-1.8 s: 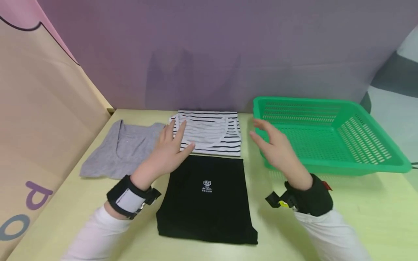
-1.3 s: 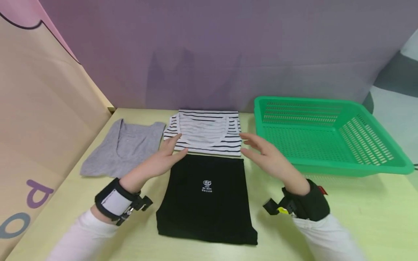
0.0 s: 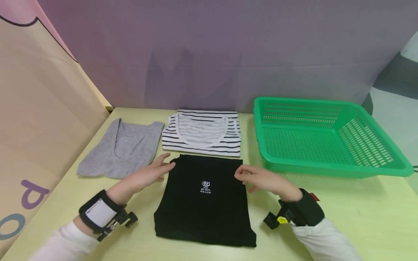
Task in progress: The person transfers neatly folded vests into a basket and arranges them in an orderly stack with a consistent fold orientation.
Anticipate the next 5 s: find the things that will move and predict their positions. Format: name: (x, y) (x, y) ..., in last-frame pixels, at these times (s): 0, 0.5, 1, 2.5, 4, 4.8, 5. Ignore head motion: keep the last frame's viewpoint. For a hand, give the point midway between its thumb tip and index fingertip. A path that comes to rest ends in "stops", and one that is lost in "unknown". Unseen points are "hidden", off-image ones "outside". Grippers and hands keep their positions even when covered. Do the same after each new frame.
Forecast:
left hand: (173, 158) (171, 159) (170, 159) (175, 165) (184, 163) (193, 172) (194, 174)
right hand: (235, 177) (242, 178) (240, 176) (234, 180) (226, 181) (227, 172) (226, 176)

